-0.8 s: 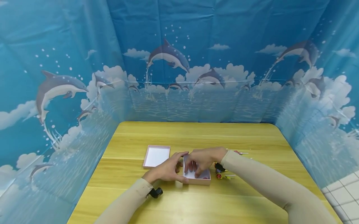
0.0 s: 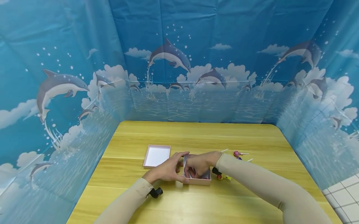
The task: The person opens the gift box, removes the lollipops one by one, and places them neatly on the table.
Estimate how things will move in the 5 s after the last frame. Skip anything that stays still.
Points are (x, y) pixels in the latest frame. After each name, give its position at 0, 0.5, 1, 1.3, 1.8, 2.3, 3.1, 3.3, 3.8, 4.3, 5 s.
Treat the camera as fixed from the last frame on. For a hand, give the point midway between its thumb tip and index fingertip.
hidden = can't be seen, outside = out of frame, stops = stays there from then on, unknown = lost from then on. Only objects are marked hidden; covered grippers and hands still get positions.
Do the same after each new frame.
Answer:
pink lollipop: hidden hidden (199, 175) (196, 172) (198, 165) (206, 160) (213, 159) (215, 160) (220, 164) (226, 167) (235, 171)
right hand: (199, 177) (198, 176) (200, 170) (201, 166) (207, 160) (217, 159) (227, 158) (228, 159) (232, 162) (238, 165) (248, 170)

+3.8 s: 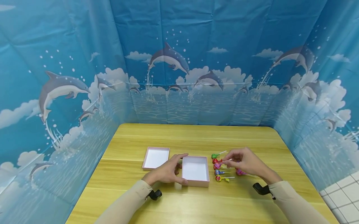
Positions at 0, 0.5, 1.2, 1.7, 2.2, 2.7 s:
pink lollipop: (218, 165) (224, 168) (233, 171) (239, 173) (240, 178) hidden
right hand: (230, 163) (236, 165) (245, 170) (252, 174) (253, 178) unknown

